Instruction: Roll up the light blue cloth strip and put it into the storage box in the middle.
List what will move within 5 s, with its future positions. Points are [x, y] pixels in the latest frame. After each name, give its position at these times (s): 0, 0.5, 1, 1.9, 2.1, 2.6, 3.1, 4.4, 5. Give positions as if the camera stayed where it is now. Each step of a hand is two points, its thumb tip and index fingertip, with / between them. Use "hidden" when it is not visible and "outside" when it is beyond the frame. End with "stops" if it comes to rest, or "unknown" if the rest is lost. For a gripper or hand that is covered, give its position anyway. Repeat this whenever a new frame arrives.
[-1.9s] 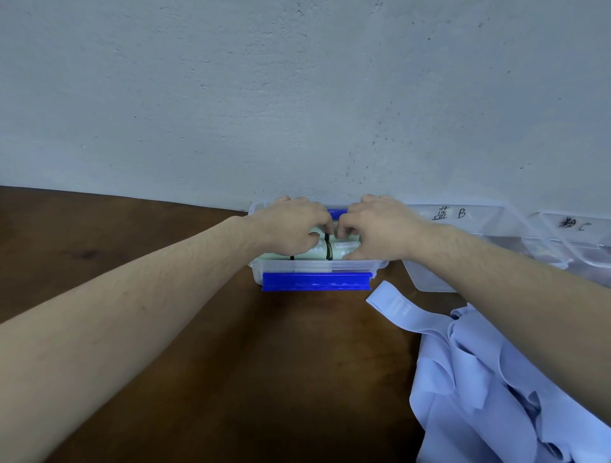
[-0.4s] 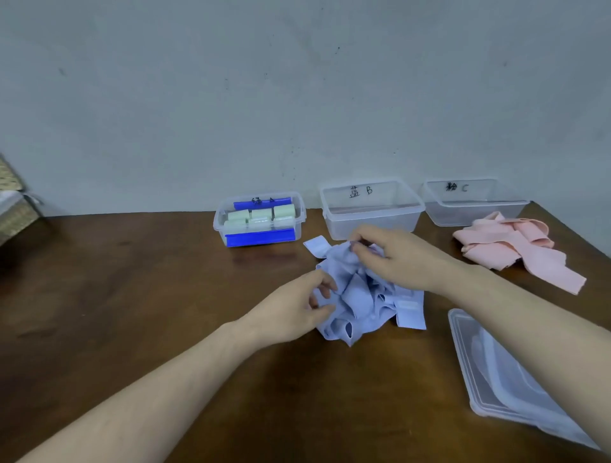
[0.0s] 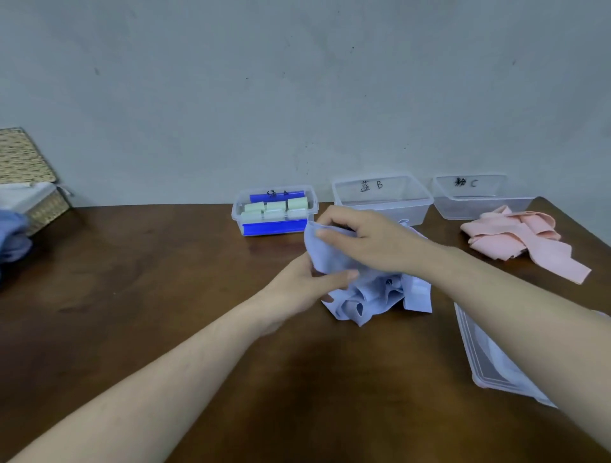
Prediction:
light blue cloth strip: [332, 250] [251, 257] [238, 272] [239, 295] [234, 295] [228, 293] [244, 287] [280, 293] [277, 297]
left hand: [352, 270]/[356, 256] [239, 253]/[251, 253] [197, 283]/[206, 279] [214, 282]/[217, 276] [218, 286]/[213, 273] [199, 303]/[201, 296] [211, 246]/[211, 246] [281, 328]/[285, 318] [274, 352]/[277, 349]
right hand: [318, 230]/[319, 240] [292, 270]/[309, 274] [277, 262]/[273, 270] [278, 266]/[287, 279] [293, 258]/[284, 259] [257, 286]/[252, 278] [249, 289]/[257, 293] [295, 354]/[291, 337] [290, 354]/[286, 352]

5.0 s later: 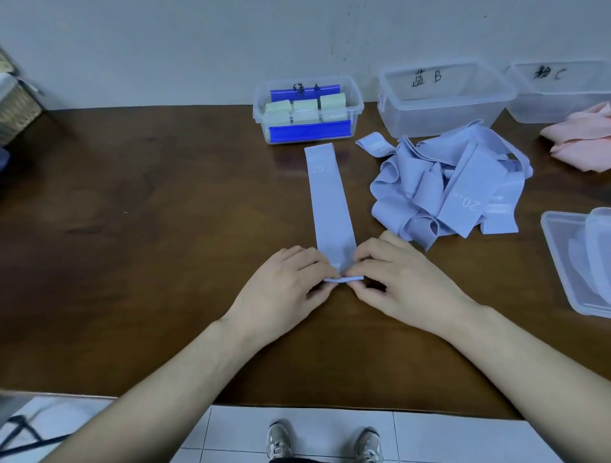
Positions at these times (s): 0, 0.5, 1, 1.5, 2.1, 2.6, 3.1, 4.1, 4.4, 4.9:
light blue cloth strip: [331, 215] [337, 216] [335, 214] [334, 209] [333, 204] [334, 202] [335, 211] [333, 204] [333, 220] [337, 222]
left hand: [333, 277]/[335, 274] [338, 279]/[342, 270] [335, 277]/[340, 267] [333, 260]/[339, 255] [331, 261]/[335, 251] [327, 258]/[333, 245] [331, 267]/[335, 255] [322, 253]/[331, 239] [327, 267]/[333, 256] [330, 262]/[332, 252]
right hand: [351, 279]/[344, 276] [350, 279]/[353, 280] [349, 278]/[345, 270] [354, 265]/[347, 258] [345, 257]/[345, 256] [351, 255]/[343, 243] [350, 262]/[344, 255] [351, 250]/[342, 239] [353, 264]/[345, 260] [351, 270]/[343, 258]

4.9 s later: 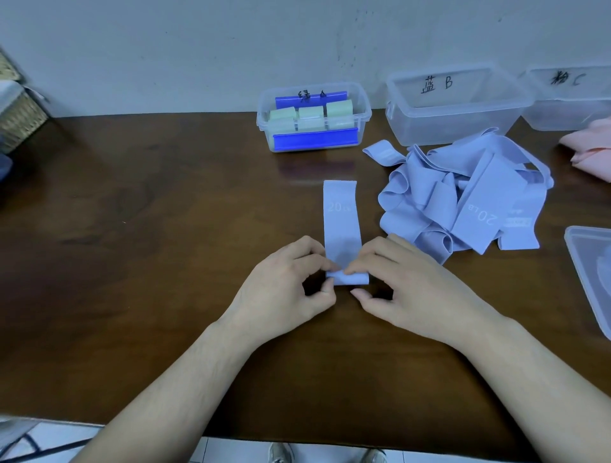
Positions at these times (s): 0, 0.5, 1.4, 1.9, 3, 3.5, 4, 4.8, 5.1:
light blue cloth strip: [343, 236] [344, 231] [342, 277] [342, 273] [339, 258] [338, 251] [342, 260] [340, 285] [341, 283]
left hand: [334, 279]/[337, 268] [331, 275]/[337, 265] [333, 332]/[342, 313] [333, 326]/[339, 303] [330, 295]/[339, 278] [324, 280]/[336, 264] [332, 293]/[341, 276] [331, 315]/[338, 302] [327, 299]/[336, 286]
right hand: [357, 288]/[348, 274] [360, 277]/[349, 259] [360, 326]/[350, 312] [357, 316]/[349, 302] [355, 287]/[349, 279] [352, 282]/[348, 266] [352, 287]/[349, 274] [350, 306]/[342, 291] [348, 302]/[344, 283]

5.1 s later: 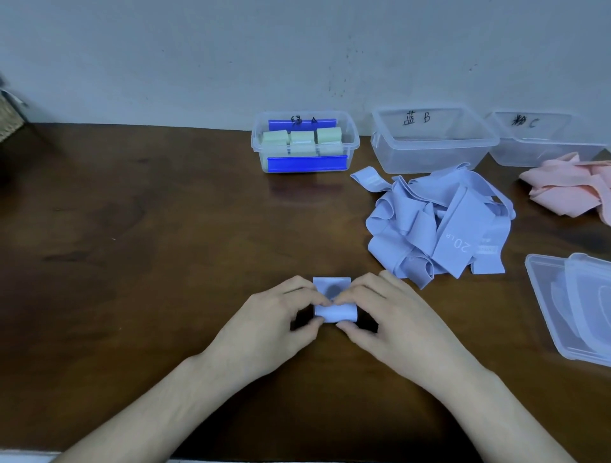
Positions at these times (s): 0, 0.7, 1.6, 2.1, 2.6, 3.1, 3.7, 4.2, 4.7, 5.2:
light blue cloth strip: [334, 305] [333, 295] [284, 262] [288, 243] [372, 199] [424, 141] [425, 122] [396, 132] [381, 137] [391, 132]
left hand: [322, 321]/[330, 308] [316, 311]/[322, 289] [286, 262]/[293, 250] [302, 248]/[311, 234] [378, 211]/[388, 199] [420, 153]/[415, 126] [417, 132]/[419, 98] [400, 148]/[400, 145] [394, 146]/[392, 149] [400, 141]/[405, 131]
right hand: [340, 323]/[337, 305] [341, 305]/[338, 295] [278, 297]/[299, 230] [288, 266]/[286, 220] [358, 226]/[375, 186] [441, 152]/[429, 128] [428, 130]/[420, 123] [399, 138]/[393, 130] [390, 138]/[391, 136] [393, 134]/[399, 131]

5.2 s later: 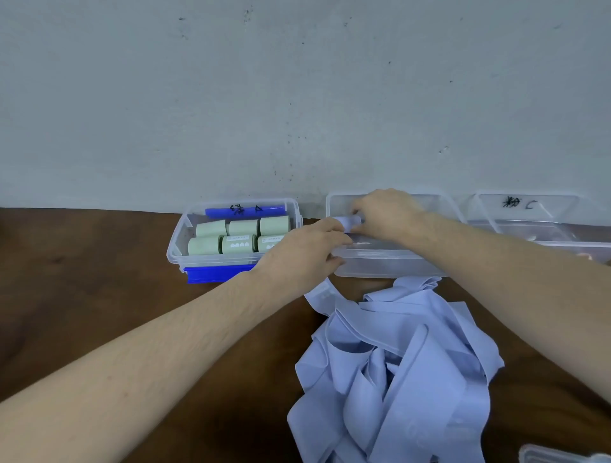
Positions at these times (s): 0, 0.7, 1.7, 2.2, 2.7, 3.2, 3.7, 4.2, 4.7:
light blue cloth strip: hidden [377, 324] [212, 424] [149, 452] [229, 422] outside outside outside outside
left hand: [345, 250]/[355, 234] [345, 312]/[338, 293] [164, 396]/[200, 376] [89, 341]/[117, 328] [211, 339]/[220, 310] outside outside outside outside
right hand: [351, 225]/[359, 218] [393, 304]/[413, 308] [194, 369]/[210, 377] [142, 431]/[152, 447] [217, 413]/[237, 399] outside outside outside outside

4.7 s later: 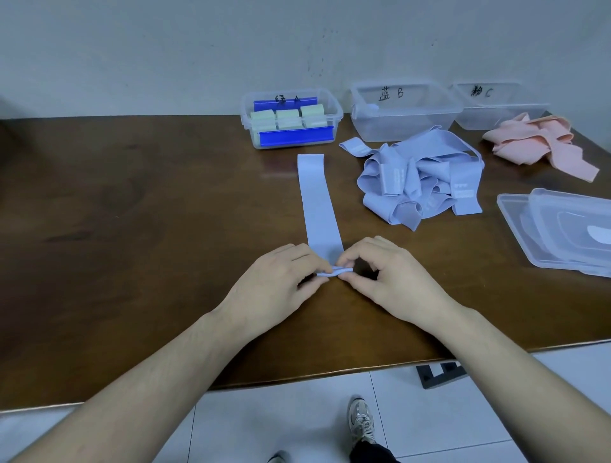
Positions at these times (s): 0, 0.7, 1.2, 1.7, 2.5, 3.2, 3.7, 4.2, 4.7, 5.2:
left hand: [324, 277]/[327, 271] [324, 273]/[325, 266] [322, 274]/[323, 266] [319, 265]/[321, 255] [327, 270]/[327, 270] [323, 269]/[327, 257] [318, 253]/[326, 248] [314, 248]/[322, 241] [313, 246]/[321, 238] [321, 265]/[329, 255]
right hand: [342, 275]/[339, 271] [342, 272]/[335, 268] [339, 269]/[331, 264] [341, 259]/[329, 256] [342, 269]/[332, 269] [341, 266]/[332, 259] [340, 259]/[331, 252] [337, 252]/[330, 245] [335, 246]/[326, 235] [340, 266]/[330, 255]

